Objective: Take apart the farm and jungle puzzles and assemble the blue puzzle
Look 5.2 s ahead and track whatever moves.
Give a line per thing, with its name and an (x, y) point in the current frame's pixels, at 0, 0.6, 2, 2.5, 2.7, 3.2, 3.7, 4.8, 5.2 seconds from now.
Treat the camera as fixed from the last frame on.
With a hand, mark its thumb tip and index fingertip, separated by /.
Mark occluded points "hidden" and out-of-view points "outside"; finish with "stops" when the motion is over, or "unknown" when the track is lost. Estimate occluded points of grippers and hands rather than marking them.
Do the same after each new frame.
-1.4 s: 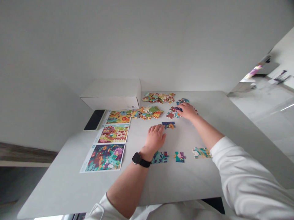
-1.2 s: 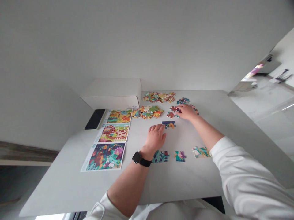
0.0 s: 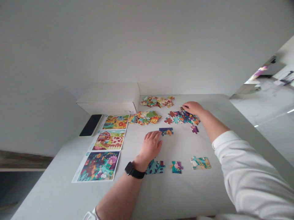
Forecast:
left hand: (160, 141)/(163, 133) (161, 141)/(163, 133) (162, 140)/(163, 135) (163, 143)/(165, 136) (164, 145)/(166, 136) (164, 146)/(166, 137) (164, 146)/(166, 138) (164, 145)/(166, 137) (166, 145)/(168, 138)
right hand: (183, 107)/(182, 108) (185, 117)/(181, 117) (184, 129)/(187, 125) (184, 129)/(185, 119) (183, 130)/(181, 121) (179, 136)/(177, 129) (175, 137)/(178, 130) (193, 132)/(193, 126) (196, 126)/(198, 126)

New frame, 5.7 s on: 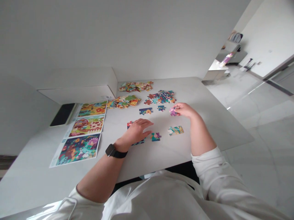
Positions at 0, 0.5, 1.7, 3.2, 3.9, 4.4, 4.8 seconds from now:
magenta puzzle edge piece: (173, 112) (175, 118) stops
left hand: (152, 131)/(155, 125) (155, 141)/(159, 137) (152, 127)/(145, 135) (151, 105)/(151, 103) (158, 100)/(157, 100) (152, 96)/(152, 98) (160, 101)/(158, 97)
right hand: (171, 111)/(172, 109) (175, 119)/(174, 118) (176, 108)/(175, 107) (173, 101)/(174, 98) (177, 97)/(176, 95) (174, 96)/(172, 95) (167, 101)/(168, 98)

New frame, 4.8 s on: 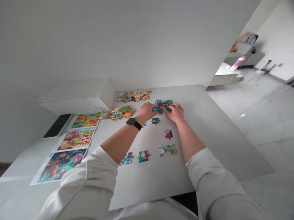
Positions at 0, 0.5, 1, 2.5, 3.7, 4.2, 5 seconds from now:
green puzzle piece with pink flower: (143, 156) (143, 156) (143, 156) (143, 156) (143, 156) (146, 156) (152, 151)
teal puzzle piece with orange leaves: hidden hidden hidden (141, 147) (137, 154) (137, 156) (140, 155)
left hand: (157, 112)/(155, 108) (154, 110)/(151, 106) (162, 111)/(158, 108) (140, 141)/(138, 139) (130, 142)/(129, 143) (133, 150)/(130, 149) (137, 152)/(130, 150)
right hand: (165, 112)/(166, 108) (168, 111)/(170, 110) (173, 111)/(169, 107) (157, 129)/(157, 128) (142, 157)/(138, 154) (143, 159)/(139, 158) (152, 154)/(146, 149)

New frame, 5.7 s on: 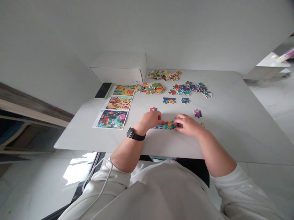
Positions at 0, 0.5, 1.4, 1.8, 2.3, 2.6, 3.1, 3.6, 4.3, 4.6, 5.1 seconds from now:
dark blue puzzle corner piece: hidden hidden hidden hidden (196, 88) (195, 89) (167, 97) (158, 98) (161, 100) (154, 96) (154, 100)
left hand: (164, 122)/(160, 120) (164, 122)/(159, 121) (165, 109)/(159, 117) (164, 107)/(159, 114) (142, 92)/(146, 103) (140, 91)/(142, 102) (161, 95)/(158, 97) (157, 99)/(156, 101) (159, 106)/(159, 98) (153, 102)/(153, 98) (153, 103)/(154, 101)
right hand: (176, 128)/(173, 126) (176, 129)/(174, 128) (190, 104)/(189, 112) (201, 89)/(199, 88) (193, 90)/(193, 86) (196, 88)/(196, 88) (167, 94)/(168, 93) (167, 99)/(166, 99) (164, 100)/(164, 104) (171, 98)/(168, 98) (166, 107)/(164, 104)

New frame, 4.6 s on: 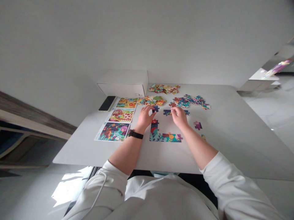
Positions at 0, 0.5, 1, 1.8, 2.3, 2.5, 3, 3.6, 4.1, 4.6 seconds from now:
left hand: (155, 114)/(155, 110) (154, 115)/(156, 113) (154, 114)/(155, 112) (154, 114)/(154, 111) (154, 114)/(155, 111) (155, 115)/(155, 111) (156, 115)/(158, 112) (157, 115)/(160, 113) (152, 114)/(153, 110) (152, 114)/(155, 112)
right hand: (171, 110)/(169, 111) (167, 119)/(165, 116) (166, 119)/(164, 116) (163, 120)/(161, 116) (163, 121)/(161, 116) (164, 121)/(161, 116) (163, 121)/(162, 116) (163, 121)/(162, 117) (166, 119)/(165, 116) (164, 120)/(162, 117)

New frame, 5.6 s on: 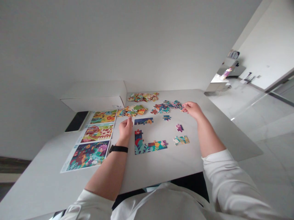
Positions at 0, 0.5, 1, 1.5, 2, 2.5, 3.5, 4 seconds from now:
indigo and pink puzzle edge piece: hidden hidden hidden hidden (166, 104) (163, 103) (144, 128) (142, 126)
left hand: (131, 116)/(130, 127) (132, 117)/(131, 127) (131, 117)/(131, 127) (132, 117)/(132, 127) (132, 117)/(132, 127) (132, 117)/(133, 126) (141, 126)/(141, 127) (140, 125)/(139, 126)
right hand: (182, 105)/(182, 107) (169, 114)/(167, 112) (162, 114)/(159, 112) (169, 112)/(168, 108) (164, 106)/(162, 104) (162, 103)/(162, 103) (146, 126)/(144, 121) (147, 123)/(146, 119)

